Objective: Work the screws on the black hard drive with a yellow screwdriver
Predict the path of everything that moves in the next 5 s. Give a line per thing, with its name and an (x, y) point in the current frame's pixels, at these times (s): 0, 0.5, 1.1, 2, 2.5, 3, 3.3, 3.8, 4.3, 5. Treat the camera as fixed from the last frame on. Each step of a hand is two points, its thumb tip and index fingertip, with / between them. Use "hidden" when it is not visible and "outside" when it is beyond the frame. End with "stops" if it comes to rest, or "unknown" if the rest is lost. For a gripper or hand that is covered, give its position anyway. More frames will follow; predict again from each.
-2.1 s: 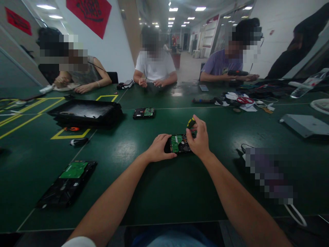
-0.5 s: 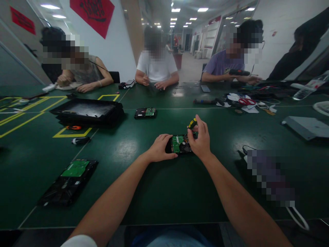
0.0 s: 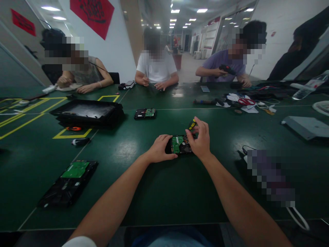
black hard drive with green circuit board: (180, 145) (180, 144) (180, 144) (179, 144) (180, 144) (179, 144) (179, 144) (180, 144) (180, 144) (171, 149)
yellow and black screwdriver: (191, 128) (190, 127) (191, 127) (191, 126) (191, 126) (190, 126) (190, 126) (190, 127) (190, 126) (171, 133)
left hand: (176, 157)/(174, 136) (176, 157)/(174, 136) (176, 157)/(174, 136) (176, 157)/(174, 136) (176, 157)/(174, 135) (177, 157)/(174, 136) (176, 157)/(174, 136) (176, 157)/(174, 135) (176, 157)/(177, 137) (184, 164)/(173, 150)
right hand: (189, 131)/(196, 116) (189, 131)/(196, 116) (189, 131)/(195, 116) (190, 130)/(196, 116) (189, 130)/(196, 116) (188, 131)/(195, 116) (187, 131)/(194, 116) (187, 131)/(195, 116) (187, 131)/(194, 117) (170, 136)/(168, 121)

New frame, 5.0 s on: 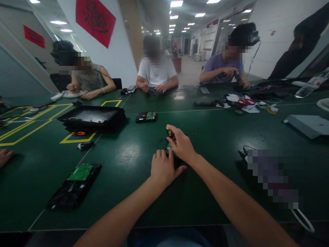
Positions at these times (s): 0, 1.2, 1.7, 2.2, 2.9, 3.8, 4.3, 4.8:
black hard drive with green circuit board: (172, 151) (172, 137) (175, 138) stops
yellow and black screwdriver: (170, 135) (169, 128) (165, 126) (166, 125) (167, 127) stops
left hand: (185, 165)/(173, 151) (172, 117)/(171, 120) (165, 118)/(166, 120) (166, 117)/(170, 119) (167, 118)/(169, 120) (168, 119)/(172, 121) (168, 119)/(171, 122) (170, 117)/(171, 120)
right hand: (170, 138)/(168, 124) (176, 133)/(177, 122) (183, 138)/(188, 132) (178, 138)/(183, 132) (180, 140)/(184, 131) (182, 140)/(187, 131) stops

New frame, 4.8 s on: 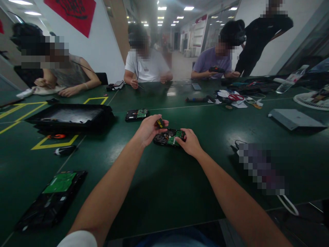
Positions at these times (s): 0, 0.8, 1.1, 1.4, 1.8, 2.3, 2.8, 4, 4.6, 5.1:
left hand: (163, 115)/(164, 118) (163, 117)/(167, 120) (164, 116)/(167, 119) (163, 116)/(165, 120) (163, 116)/(166, 118) (166, 116)/(168, 118) (167, 117)/(168, 120) stops

